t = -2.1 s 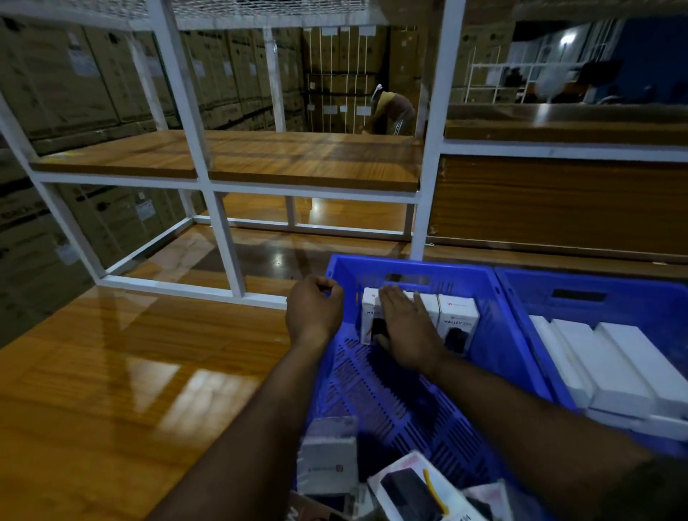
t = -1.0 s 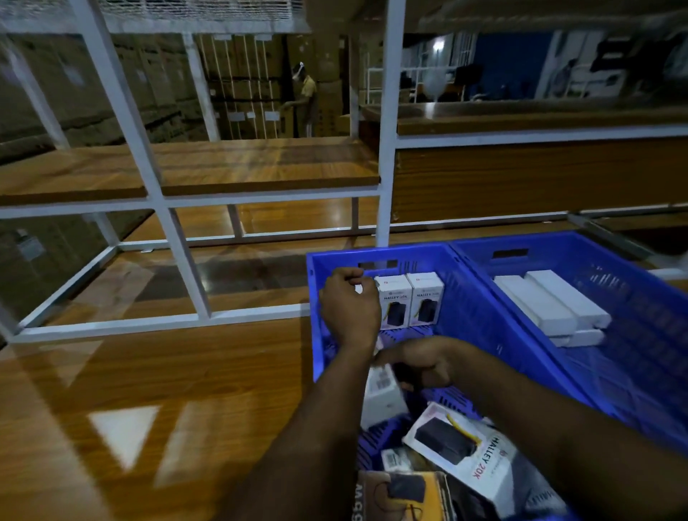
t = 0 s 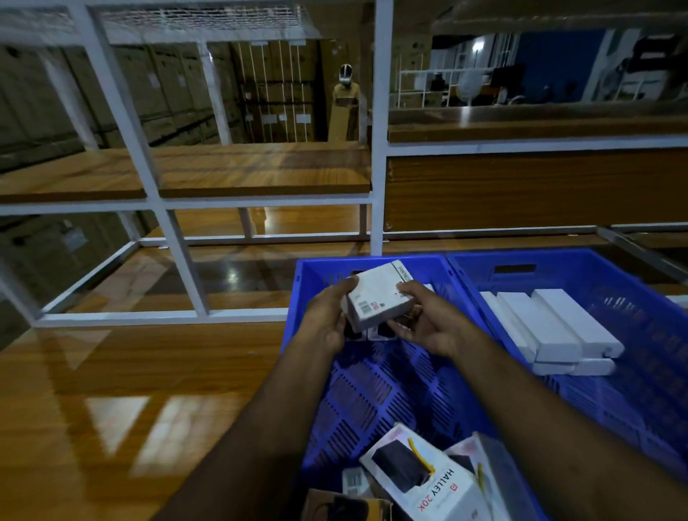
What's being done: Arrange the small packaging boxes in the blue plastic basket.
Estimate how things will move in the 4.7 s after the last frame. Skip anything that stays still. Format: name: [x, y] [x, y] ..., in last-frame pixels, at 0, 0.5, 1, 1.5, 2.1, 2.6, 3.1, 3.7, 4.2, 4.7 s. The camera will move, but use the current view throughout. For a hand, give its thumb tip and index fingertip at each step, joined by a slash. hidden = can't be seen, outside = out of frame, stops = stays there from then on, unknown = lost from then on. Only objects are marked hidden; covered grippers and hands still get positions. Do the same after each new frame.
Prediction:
small white Halley 20K box: [380, 295] [375, 289] [363, 287] [362, 285] [384, 281] [379, 298] [399, 323] [417, 329] [412, 322] [411, 322]
left hand: [361, 284]/[359, 291] [346, 280]/[355, 297] [354, 280]/[368, 290] [347, 290]/[375, 292] [375, 274]/[349, 271] [377, 291]/[358, 280] [399, 316]/[379, 288] [368, 302]/[360, 284] [383, 306]/[378, 297] [381, 300]/[377, 292]
right hand: [392, 290]/[389, 296] [375, 310]/[392, 272] [393, 273]/[385, 267] [400, 265]/[392, 256] [399, 276]/[422, 248] [389, 292]/[408, 277] [397, 309]/[398, 278] [428, 329]/[412, 291] [424, 322]/[421, 296] [426, 321]/[425, 313]

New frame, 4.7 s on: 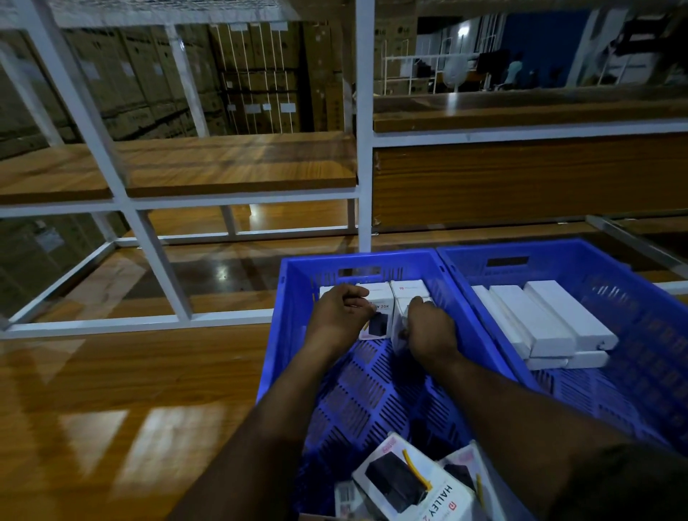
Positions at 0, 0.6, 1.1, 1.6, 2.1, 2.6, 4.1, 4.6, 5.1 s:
small white Halley 20K box: [403, 323] [408, 324] [414, 356] stops
small white Halley 20K box: [414, 482] [414, 482] [424, 507] [385, 371] [382, 330] [369, 316] [366, 322] [367, 323] [374, 329]
left hand: [371, 302]/[366, 293] [354, 304]/[348, 296] [367, 332]/[355, 320] [375, 321]/[363, 338] [374, 310]/[362, 321] [333, 283]/[368, 312] [357, 282]/[377, 293] [314, 279]/[303, 279] [294, 279]/[287, 281]
right hand: [418, 319]/[417, 312] [390, 340]/[409, 328] [382, 480]/[382, 465] [383, 339]/[392, 330] [398, 302]/[396, 309] [365, 341]/[376, 297] [384, 295]/[393, 273] [383, 324]/[378, 275] [392, 324]/[379, 288]

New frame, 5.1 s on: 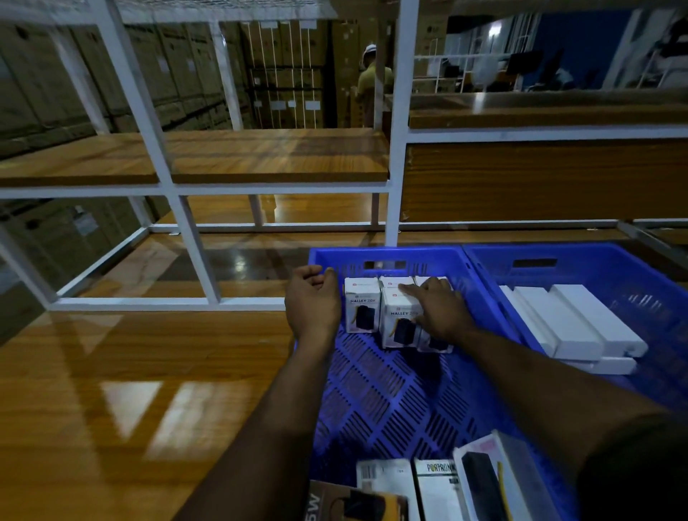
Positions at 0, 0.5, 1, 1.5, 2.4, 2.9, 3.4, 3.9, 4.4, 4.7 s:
small white Halley 20K box: [400, 318] [400, 325] [406, 342] stops
small white Halley 20K box: [497, 481] [497, 481] [497, 481] [494, 485] [419, 331] [427, 324] [413, 300] [406, 296] [401, 319] [400, 297]
left hand: [326, 266]/[318, 268] [330, 270]/[328, 273] [408, 308]/[396, 316] [422, 321]/[409, 325] [430, 310]/[416, 316] [393, 299]/[419, 313] [371, 273]/[409, 319] [392, 291]/[403, 295] [370, 302]/[388, 302] [339, 276]/[341, 272]
right hand: [414, 317]/[404, 281] [425, 340]/[408, 285] [428, 406]/[463, 405] [450, 441]/[448, 417] [449, 280]/[427, 291] [423, 290]/[429, 284] [399, 314]/[428, 247] [425, 280]/[457, 255] [399, 308]/[422, 281] [403, 279]/[423, 262]

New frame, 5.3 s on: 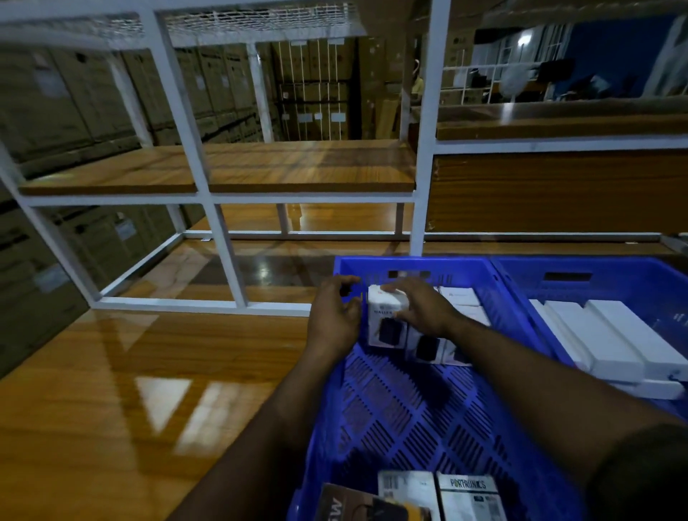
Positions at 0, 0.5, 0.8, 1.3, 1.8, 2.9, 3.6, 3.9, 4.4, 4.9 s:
small white Halley 20K box: [387, 317] [383, 332] [381, 339] [390, 330] stops
small white Halley 20K box: [470, 498] [470, 498] [470, 498] [470, 498] outside [432, 334] [431, 329] [415, 325] [440, 333] [438, 388]
left hand: [352, 298]/[355, 279] [361, 295]/[366, 292] [368, 298]/[369, 295] [391, 317]/[392, 314] [398, 327]/[399, 327] [409, 318]/[425, 319] [414, 310]/[425, 315] [397, 320]/[418, 325] [416, 300]/[428, 320] [435, 388]/[414, 348]
right hand: [395, 316]/[386, 287] [408, 335]/[385, 300] [402, 336]/[396, 309] [442, 493]/[472, 479] [472, 506]/[460, 476] [449, 300]/[448, 293] [455, 287]/[436, 290] [439, 299]/[427, 294] [439, 296]/[446, 290] [438, 384]/[422, 325]

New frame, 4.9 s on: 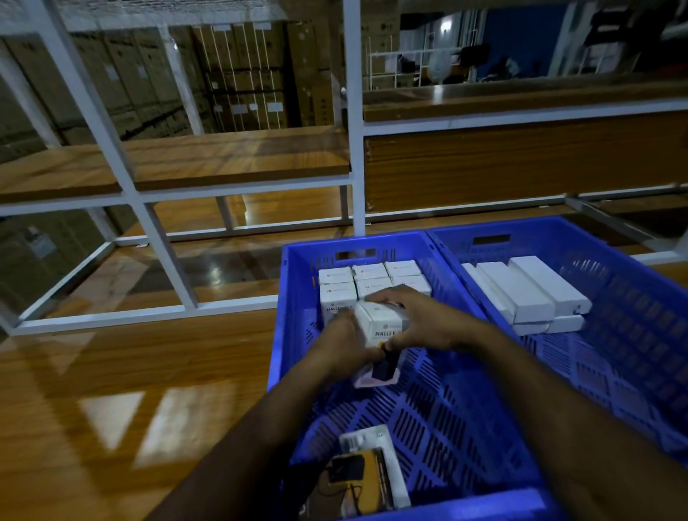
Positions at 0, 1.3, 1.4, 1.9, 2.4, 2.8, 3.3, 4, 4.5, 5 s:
small white Halley 20K box: [380, 343] [404, 320] [402, 322] [420, 328] stops
small white Halley 20K box: [373, 449] [373, 449] [373, 449] [373, 449] [376, 451] [381, 406] [374, 324] [361, 297] [365, 284] [347, 293]
left hand: [385, 351]/[364, 319] [348, 308]/[339, 309] [348, 307]/[340, 309] [352, 319]/[345, 320] [332, 296]/[325, 289] [347, 309]/[336, 299] [375, 326]/[348, 309] [342, 294]/[366, 304] [329, 270]/[356, 287] [338, 285]/[315, 283]
right hand: [387, 346]/[368, 297] [419, 318]/[417, 291] [417, 323]/[412, 289] [355, 427]/[371, 423] [360, 441]/[376, 440] [366, 388]/[372, 369] [372, 292]/[385, 292] [385, 264]/[378, 270] [385, 258]/[381, 265] [356, 317]/[357, 310]

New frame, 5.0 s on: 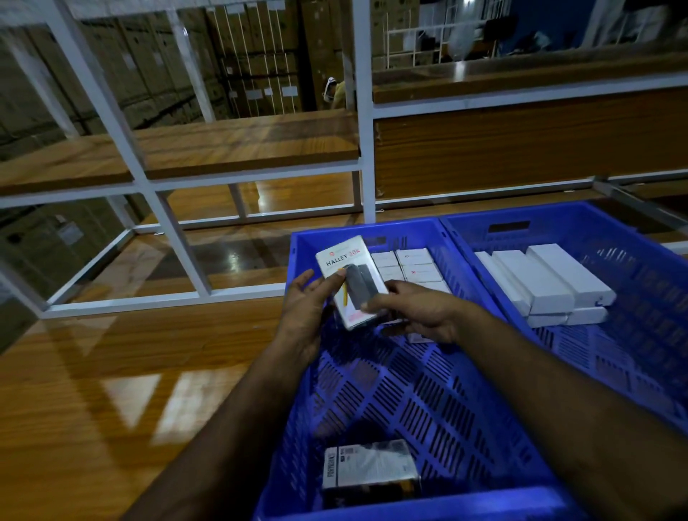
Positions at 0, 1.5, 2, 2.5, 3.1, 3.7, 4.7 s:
small white Halley 20K box: [353, 283] [364, 286] [370, 305] [378, 312] [386, 316] [388, 318] hidden
small white Halley 20K box with brown 65W side: [370, 472] [370, 472] [370, 472] [370, 472] [370, 472] [370, 472] [370, 303]
left hand: [344, 274]/[322, 272] [349, 272]/[358, 283] [373, 305]/[350, 291] [353, 291]/[337, 284] [348, 289]/[336, 282] [333, 279]/[330, 283] [355, 285]/[346, 290]
right hand: [362, 307]/[363, 299] [365, 275]/[372, 258] [373, 314]/[367, 248] [380, 309]/[381, 273] [409, 311]/[391, 276] [365, 421]/[367, 414] [363, 295]/[375, 279]

